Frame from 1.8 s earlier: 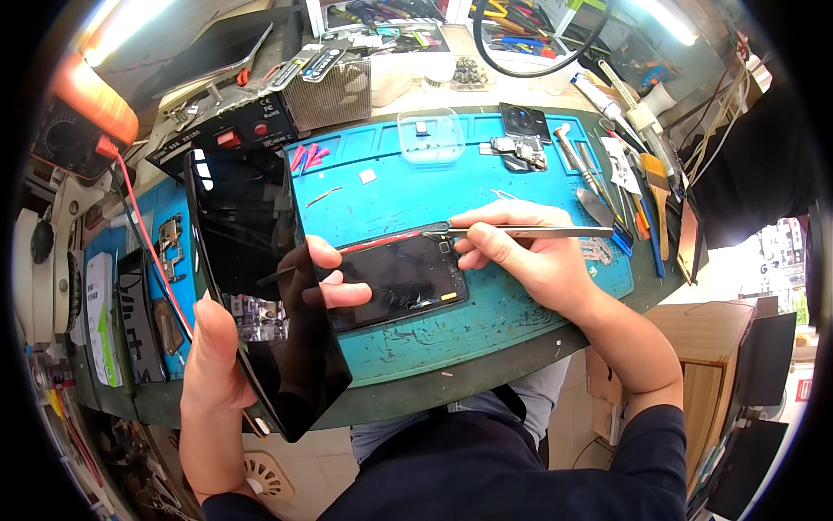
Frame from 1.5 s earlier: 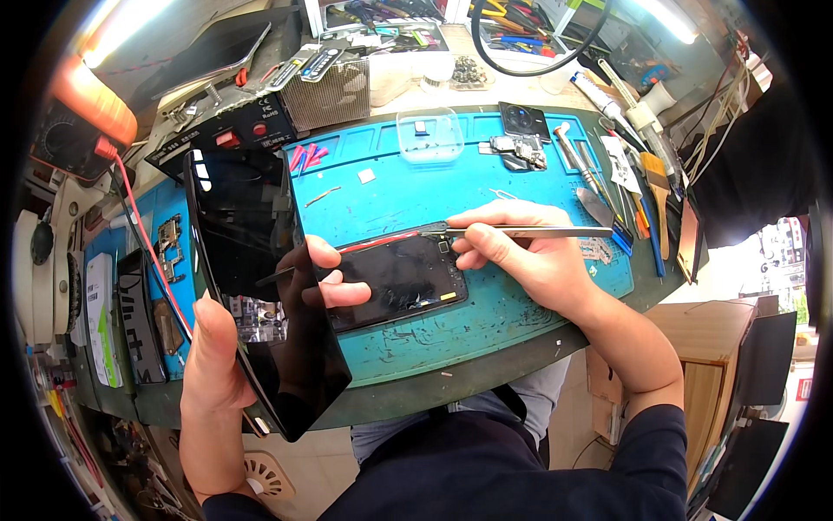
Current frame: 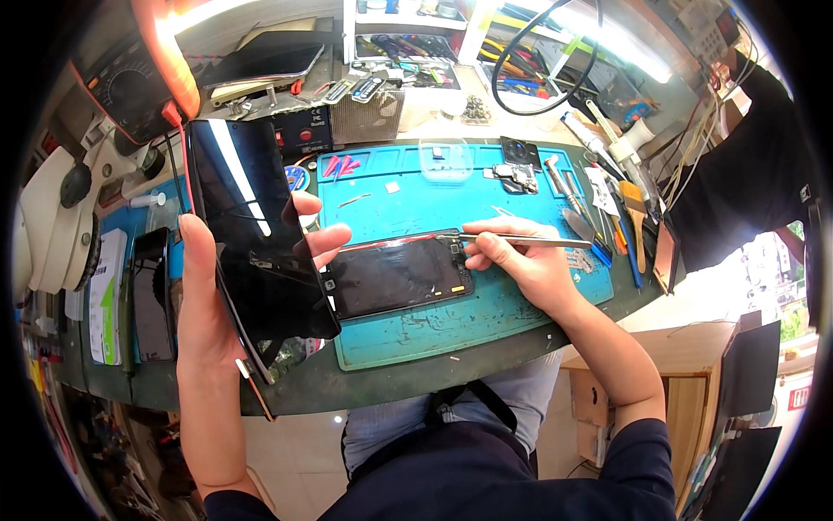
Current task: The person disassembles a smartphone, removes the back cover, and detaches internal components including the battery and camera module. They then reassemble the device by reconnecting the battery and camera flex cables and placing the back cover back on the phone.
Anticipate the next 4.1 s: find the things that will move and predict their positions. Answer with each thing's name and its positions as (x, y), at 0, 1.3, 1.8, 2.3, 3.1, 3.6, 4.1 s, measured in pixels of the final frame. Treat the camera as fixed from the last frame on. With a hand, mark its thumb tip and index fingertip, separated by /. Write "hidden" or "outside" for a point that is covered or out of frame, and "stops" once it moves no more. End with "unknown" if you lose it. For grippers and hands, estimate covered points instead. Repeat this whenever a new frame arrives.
phone display panel with copper back: (258, 241) (209, 233) (222, 234) (216, 233) (425, 351) (529, 286) (575, 280)
metal tweezers: (523, 241) (504, 201) (438, 267) (565, 253) (612, 233) (608, 218) (608, 218)
thin red adhesive liner strip: (397, 240) (393, 246) (372, 245) (490, 192) hidden hidden hidden
left hand: (157, 216)/(281, 175) (109, 208)/(222, 140) (124, 205)/(233, 148) (119, 208)/(223, 142) (395, 358)/(447, 302) (563, 358)/(485, 226) (590, 365)/(515, 224)
right hand: (480, 239)/(463, 228) (434, 196)/(418, 172) (390, 247)/(387, 234) (501, 188)/(509, 171) (615, 216)/(603, 199) (515, 405)/(549, 298) (563, 380)/(552, 261)

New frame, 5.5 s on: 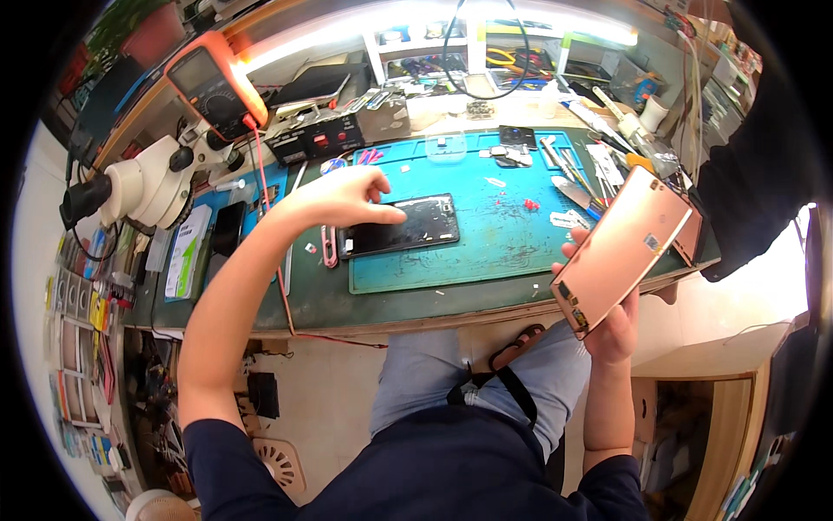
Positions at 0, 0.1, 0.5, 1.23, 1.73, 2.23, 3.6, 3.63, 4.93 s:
phone display panel with copper back: (625, 250) (628, 253) (629, 257) (622, 238) (586, 195) (436, 116) (401, 154) (400, 154) (412, 168)
black smartphone body: (401, 227) (401, 226) (397, 225) (377, 207) (409, 192) (357, 155) (357, 176) (357, 177) (413, 176)
left hand: (397, 221)/(380, 193) (402, 227)/(378, 195) (395, 240)/(375, 201) (377, 217)/(386, 206) (361, 148)/(438, 163) (322, 139)/(380, 123) (357, 164)/(398, 148) (358, 165)/(398, 148) (388, 168)/(410, 147)
right hand: (612, 307)/(599, 226) (614, 308)/(603, 229) (618, 310)/(602, 239) (609, 290)/(606, 220) (574, 237)/(584, 177) (434, 162)/(450, 94) (402, 215)/(410, 138) (402, 216)/(410, 138) (411, 218)/(417, 146)

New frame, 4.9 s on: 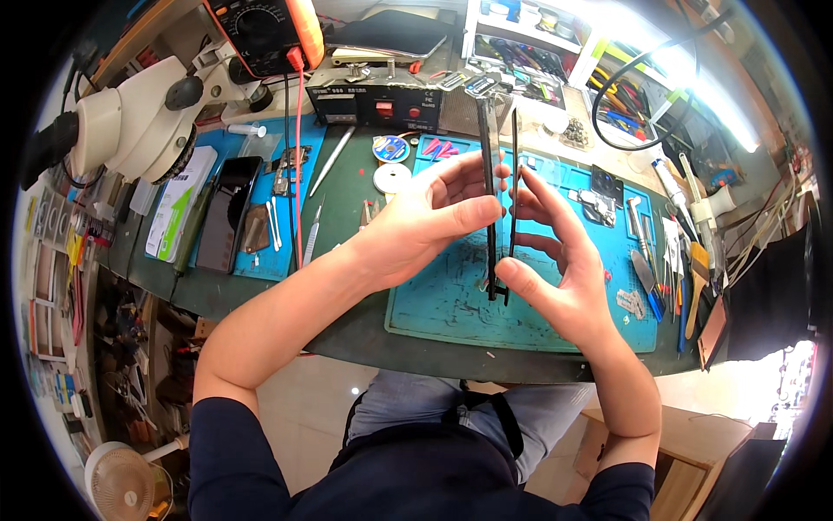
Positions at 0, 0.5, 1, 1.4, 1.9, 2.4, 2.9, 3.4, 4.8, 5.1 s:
phone display panel with copper back: (513, 202) (515, 202) (531, 188) (546, 176) (553, 171) (515, 200) (493, 198) (492, 195) (484, 188) (483, 190)
black smartphone body: (491, 193) (492, 194) (503, 191) (510, 195) (515, 195) (501, 200) (476, 200) (466, 198) stops
left hand: (494, 200)/(508, 164) (500, 205)/(519, 168) (514, 205)/(523, 162) (524, 210)/(537, 166) (526, 214)/(536, 168) (509, 218)/(515, 169) (486, 214)/(497, 170) (481, 212)/(489, 164) (479, 232)/(480, 157) (476, 235)/(477, 158)
right hand: (495, 267)/(524, 172) (496, 265)/(524, 172) (510, 266)/(533, 171) (521, 265)/(544, 175) (521, 270)/(545, 178) (499, 271)/(521, 173) (487, 272)/(507, 174) (481, 270)/(505, 175) (476, 279)/(504, 185) (479, 278)/(505, 184)

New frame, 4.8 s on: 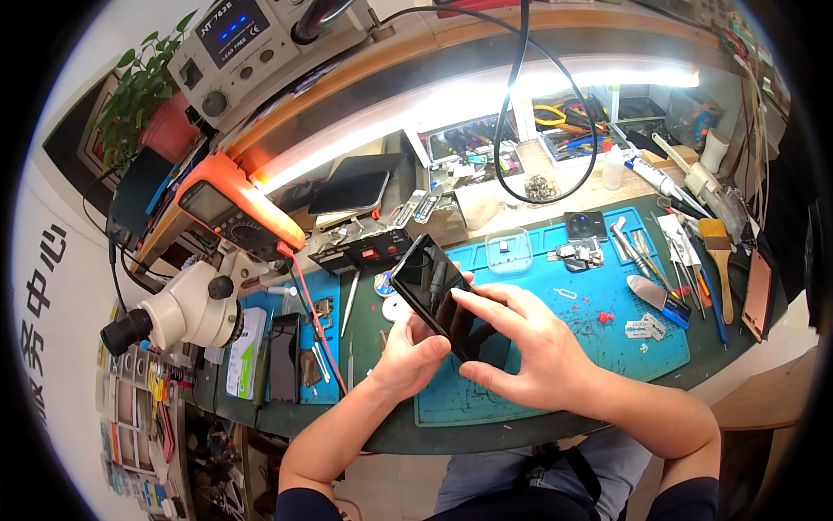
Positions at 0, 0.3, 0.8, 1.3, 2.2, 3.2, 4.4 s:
phone display panel with copper back: (449, 300) (449, 301) (439, 318) (437, 320) (432, 310) (405, 308) (413, 315)
black smartphone body: (440, 310) (440, 312) (432, 327) (432, 329) (426, 315) (404, 312) (413, 317)
left hand: (444, 341)/(452, 266) (445, 344)/(451, 267) (445, 372)/(438, 266) (443, 377)/(438, 267) (436, 355)/(443, 262) (327, 296)/(408, 242) (332, 315)/(427, 247)
right hand: (466, 372)/(460, 292) (468, 371)/(458, 293) (467, 383)/(447, 312) (468, 387)/(446, 312) (463, 376)/(451, 300) (473, 330)/(452, 353) (462, 354)/(454, 365)

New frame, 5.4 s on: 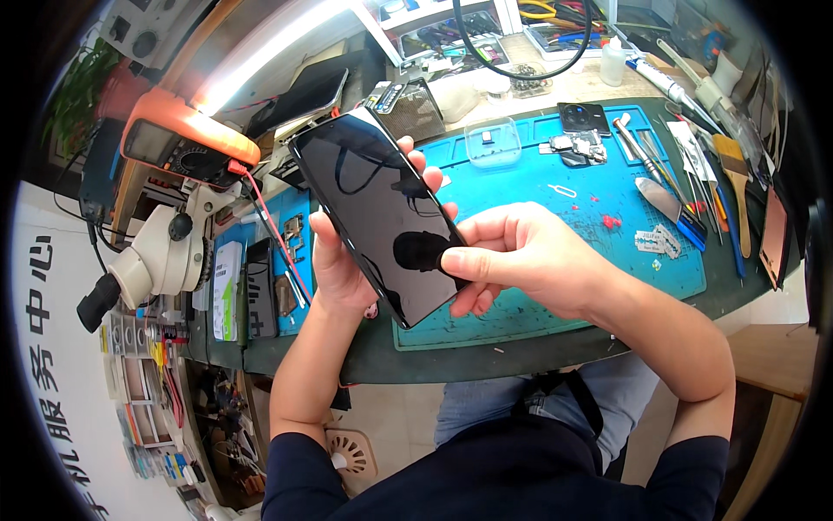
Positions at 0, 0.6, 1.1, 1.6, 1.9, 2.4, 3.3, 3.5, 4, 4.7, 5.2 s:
phone display panel with copper back: (379, 215) (389, 216) (392, 216) (418, 181) (419, 190) (416, 198) (416, 202) (414, 201) (426, 216) (424, 240) (424, 251)
black smartphone body: (376, 219) (384, 221) (389, 218) (421, 179) (421, 188) (419, 196) (416, 202) (414, 201) (426, 216) (424, 240) (424, 251)
left hand: (304, 218)/(402, 140) (326, 222)/(410, 142) (330, 217)/(412, 143) (390, 204)/(408, 179) (394, 217)/(404, 190) (396, 209)/(401, 187) (406, 214)/(403, 193) (403, 213)/(404, 192) (425, 251)/(421, 211) (401, 250)/(396, 220) (368, 226)/(374, 192)
right hand: (442, 256)/(431, 269) (453, 249)/(442, 254) (451, 246)/(436, 249) (466, 234)/(462, 216) (460, 250)/(459, 223) (456, 235)/(449, 232) (455, 246)/(446, 234) (455, 246)/(448, 233) (463, 249)/(464, 232) (459, 268)/(460, 253) (463, 280)/(464, 265)

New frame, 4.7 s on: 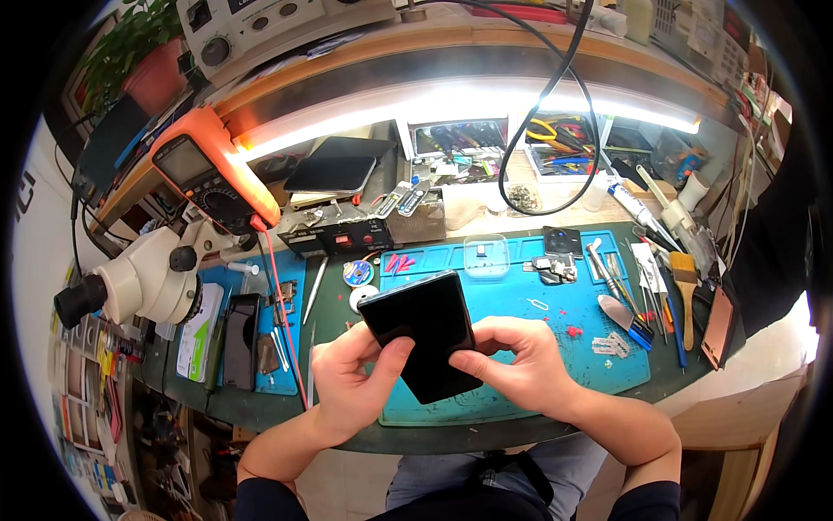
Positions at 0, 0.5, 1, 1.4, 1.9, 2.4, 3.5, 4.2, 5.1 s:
phone display panel with copper back: (424, 335) (424, 344) (429, 362) (433, 360) (429, 360) (431, 355) (436, 322) hidden hidden
black smartphone body: (424, 335) (424, 344) (434, 354) (437, 354) (434, 353) (435, 348) (436, 322) (495, 343) (484, 367)
left hand: (405, 340)/(403, 314) (382, 316)/(385, 284) (405, 345)/(400, 294) (404, 343)/(405, 304) (400, 336)/(401, 302) (405, 332)/(392, 286) (430, 337)/(425, 292) (381, 302)/(355, 248) (474, 411)/(495, 356)
right hand: (451, 361)/(451, 349) (453, 371)/(455, 359) (457, 380)/(456, 364) (458, 380)/(457, 364) (457, 376)/(458, 363) (457, 368)/(461, 355) (458, 340)/(451, 332) (542, 353)/(529, 341) (519, 416)/(507, 389)

